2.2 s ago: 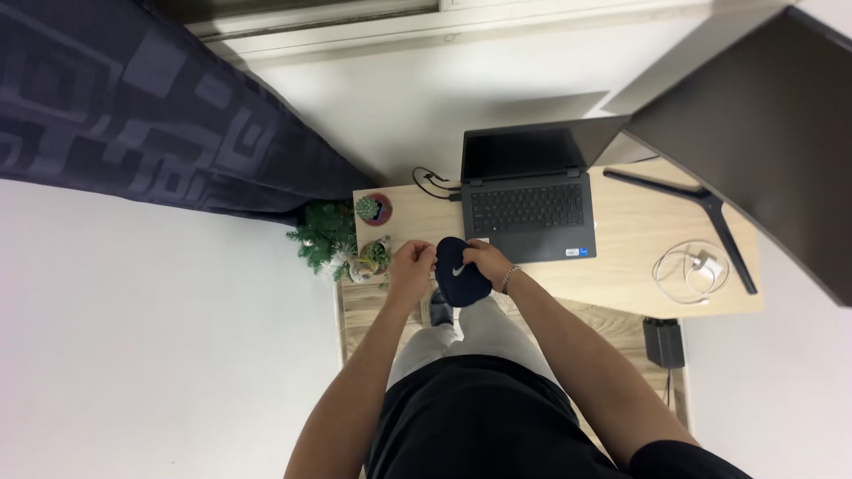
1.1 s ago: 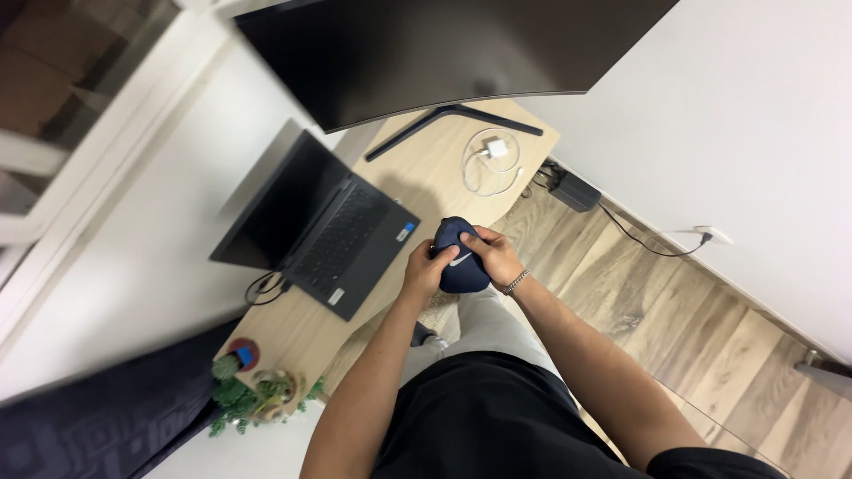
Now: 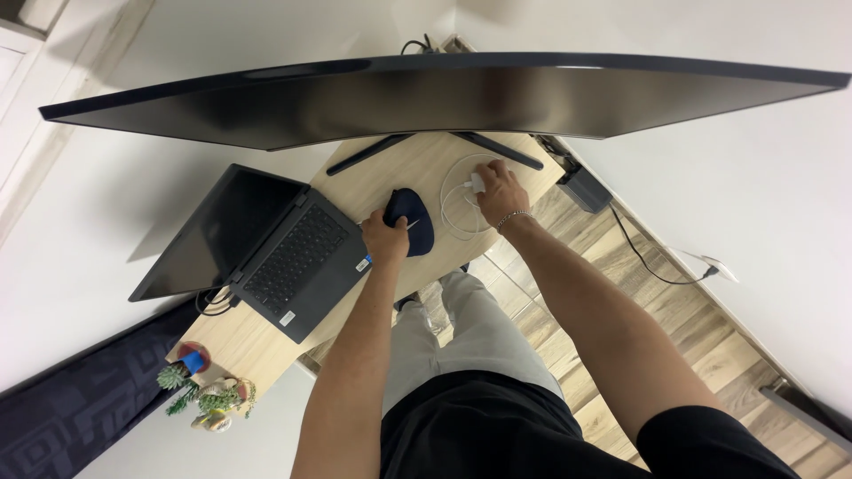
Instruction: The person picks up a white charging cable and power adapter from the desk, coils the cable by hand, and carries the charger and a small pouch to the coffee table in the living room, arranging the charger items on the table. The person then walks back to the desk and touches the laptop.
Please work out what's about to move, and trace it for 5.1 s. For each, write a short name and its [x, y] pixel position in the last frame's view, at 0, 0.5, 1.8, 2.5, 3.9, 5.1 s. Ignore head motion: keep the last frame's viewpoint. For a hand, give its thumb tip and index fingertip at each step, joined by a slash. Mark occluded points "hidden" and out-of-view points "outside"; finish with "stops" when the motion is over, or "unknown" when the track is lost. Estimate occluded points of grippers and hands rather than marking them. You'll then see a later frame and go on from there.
white charging cable: [466, 198] [456, 194] [458, 211] [455, 216] [513, 392] outside
white power adapter: [478, 182] [475, 197] [509, 183] hidden [504, 201] [504, 201]
left hand: [402, 220]/[382, 214] [464, 206]/[462, 198] [438, 212]/[440, 204] [443, 208]/[450, 204] [412, 337]/[420, 334] outside
right hand: [480, 196]/[477, 172] [471, 210]/[469, 183] [503, 197]/[506, 173] [489, 228]/[480, 180] outside outside

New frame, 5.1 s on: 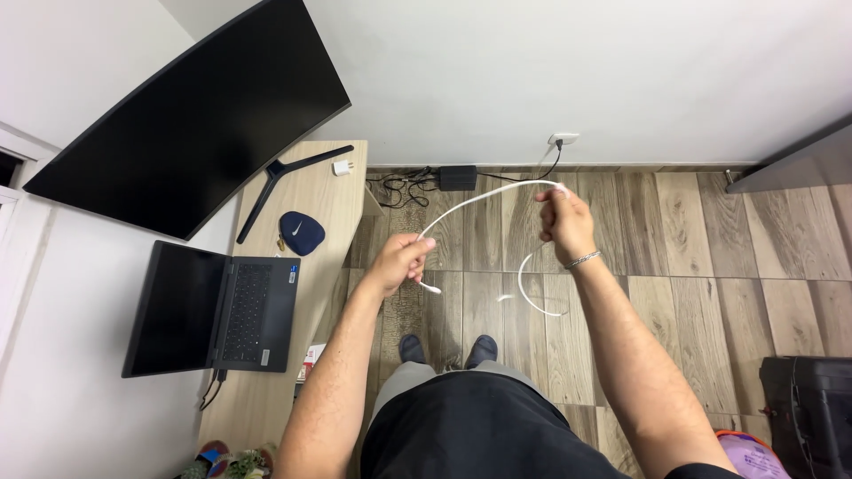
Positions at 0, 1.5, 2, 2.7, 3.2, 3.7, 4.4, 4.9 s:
white charging cable: [499, 190] [443, 223] [434, 220] [433, 216] [426, 211] [405, 227] [426, 232] [434, 242]
left hand: [434, 239]/[422, 258] [423, 204]/[432, 207] [418, 184]/[420, 205] [416, 189]/[416, 205] [403, 189]/[426, 180] [403, 190]/[415, 185] [414, 203]/[438, 206] [417, 203]/[423, 221]
right hand: [557, 189]/[540, 198] [459, 187]/[452, 194] [452, 193]/[446, 210] [456, 192]/[442, 200] [437, 251]/[436, 255] [417, 273]/[425, 280] [447, 204]/[445, 232] [450, 206]/[443, 226]

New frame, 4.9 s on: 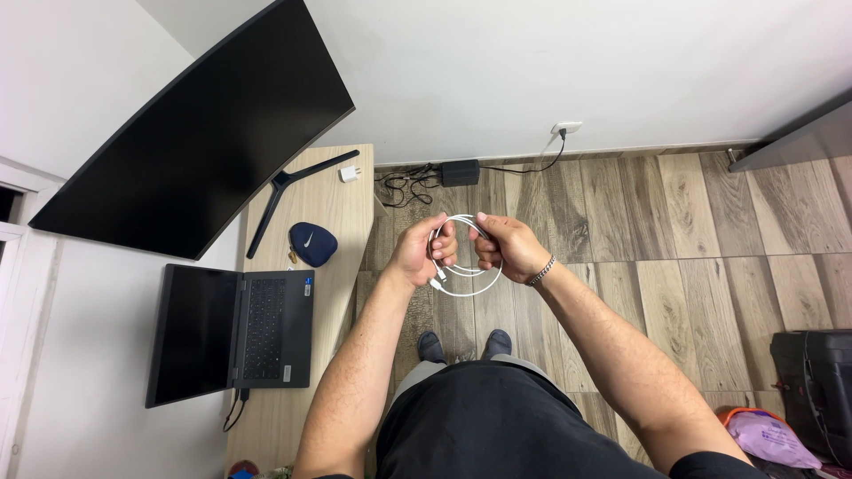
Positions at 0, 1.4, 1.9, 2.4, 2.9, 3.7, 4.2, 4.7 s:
white charging cable: [465, 253] [454, 226] [450, 227] [455, 214] [469, 211] [469, 227] [476, 218] [481, 217]
left hand: [445, 213]/[452, 231] [426, 203]/[431, 224] [416, 196]/[422, 216] [425, 204]/[430, 211] [443, 209]/[453, 211] [439, 197]/[460, 206] [461, 216]/[451, 214] [453, 217]/[449, 209]
right hand: [479, 214]/[473, 235] [471, 220]/[467, 233] [468, 240]/[476, 243] [479, 223]/[482, 223] [487, 213]/[477, 216] [490, 199]/[482, 212] [498, 198]/[492, 210] [503, 197]/[496, 209]

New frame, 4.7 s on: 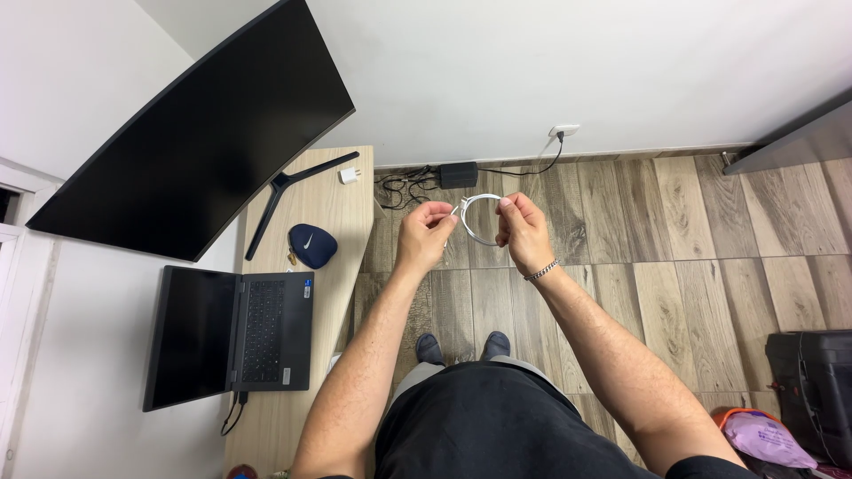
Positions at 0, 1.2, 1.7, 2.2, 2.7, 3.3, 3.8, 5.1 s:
white charging cable: [483, 220] [472, 224] [474, 249] [480, 244] [492, 244] [452, 240] [380, 221] [298, 230]
white power adapter: [347, 174] [347, 174] [347, 174] [347, 174] [347, 174] [347, 174] [347, 174] [331, 200]
left hand: [455, 219]/[451, 211] [453, 222]/[455, 212] [464, 234]/[470, 219] [467, 231]/[469, 220] [482, 230]/[483, 217] [435, 235]/[434, 229] [365, 221]/[362, 222] [292, 228]/[293, 232]
right hand: [505, 200]/[498, 211] [499, 202]/[489, 212] [489, 214]/[485, 232] [481, 223]/[479, 219] [499, 222]/[495, 226] [467, 233]/[463, 235] [393, 199]/[395, 204] [328, 211]/[335, 195]

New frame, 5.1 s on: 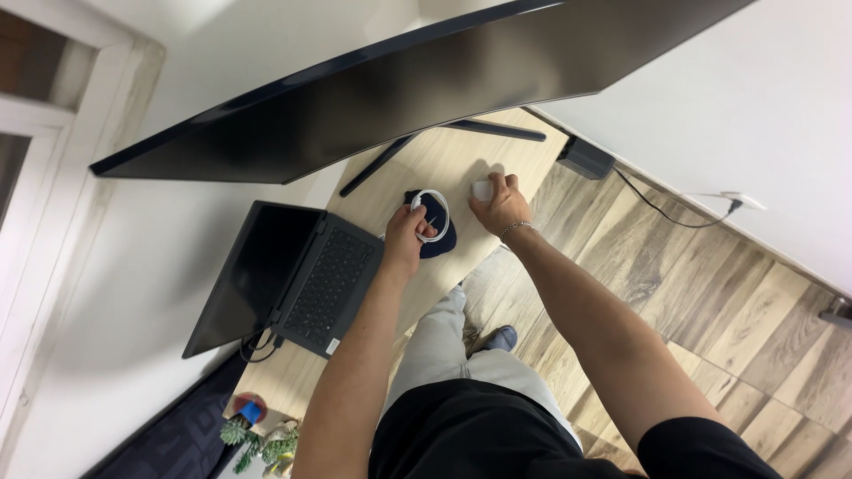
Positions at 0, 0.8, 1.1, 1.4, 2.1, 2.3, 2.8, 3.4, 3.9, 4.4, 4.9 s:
navy Nike zip pouch: [434, 228] [434, 228] [430, 221] [434, 228] [670, 320] [756, 384] outside outside outside outside outside
white charging cable: [429, 216] [394, 227] [379, 240] [380, 245] [609, 251] [724, 302] outside outside outside outside outside
white power adapter: [483, 190] [398, 218] [381, 234] [381, 242] [609, 250] [726, 301] outside outside outside outside outside
left hand: [422, 208]/[422, 214] [409, 216]/[402, 219] [385, 230]/[382, 229] [382, 236]/[381, 235] [612, 244]/[608, 237] [732, 296]/[726, 287] outside outside outside outside outside
right hand: [472, 202]/[489, 181] [403, 237]/[410, 202] [428, 209]/[445, 195] [431, 216]/[437, 208] [713, 305]/[704, 304] [801, 381]/[793, 382] outside outside outside outside outside

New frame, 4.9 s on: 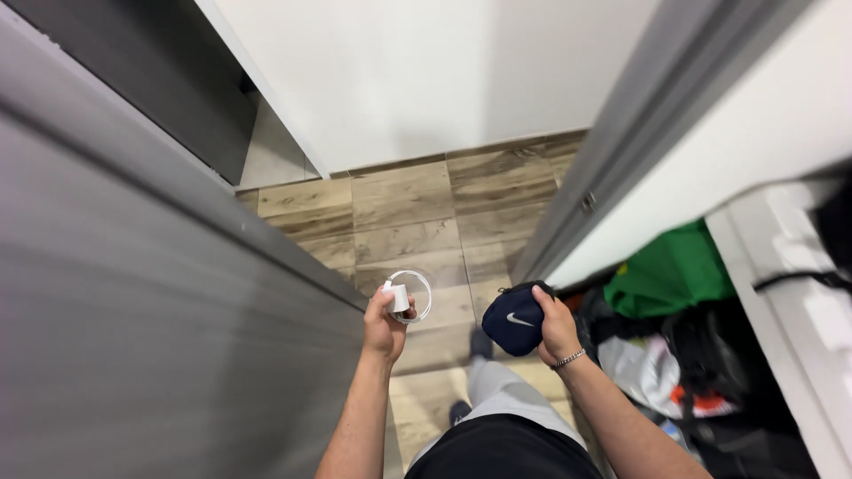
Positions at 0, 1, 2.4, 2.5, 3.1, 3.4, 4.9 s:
navy Nike zip pouch: [515, 319] [516, 95] [817, 8] outside outside outside outside
white charging cable: [407, 295] [463, 31] outside outside outside outside outside
white power adapter: [397, 298] [454, 27] outside outside outside outside outside
left hand: [391, 291]/[396, 290] [453, 19]/[458, 24] outside outside outside outside outside
right hand: [534, 285]/[531, 300] [537, 77]/[531, 86] [850, 9]/[841, 11] outside outside outside outside

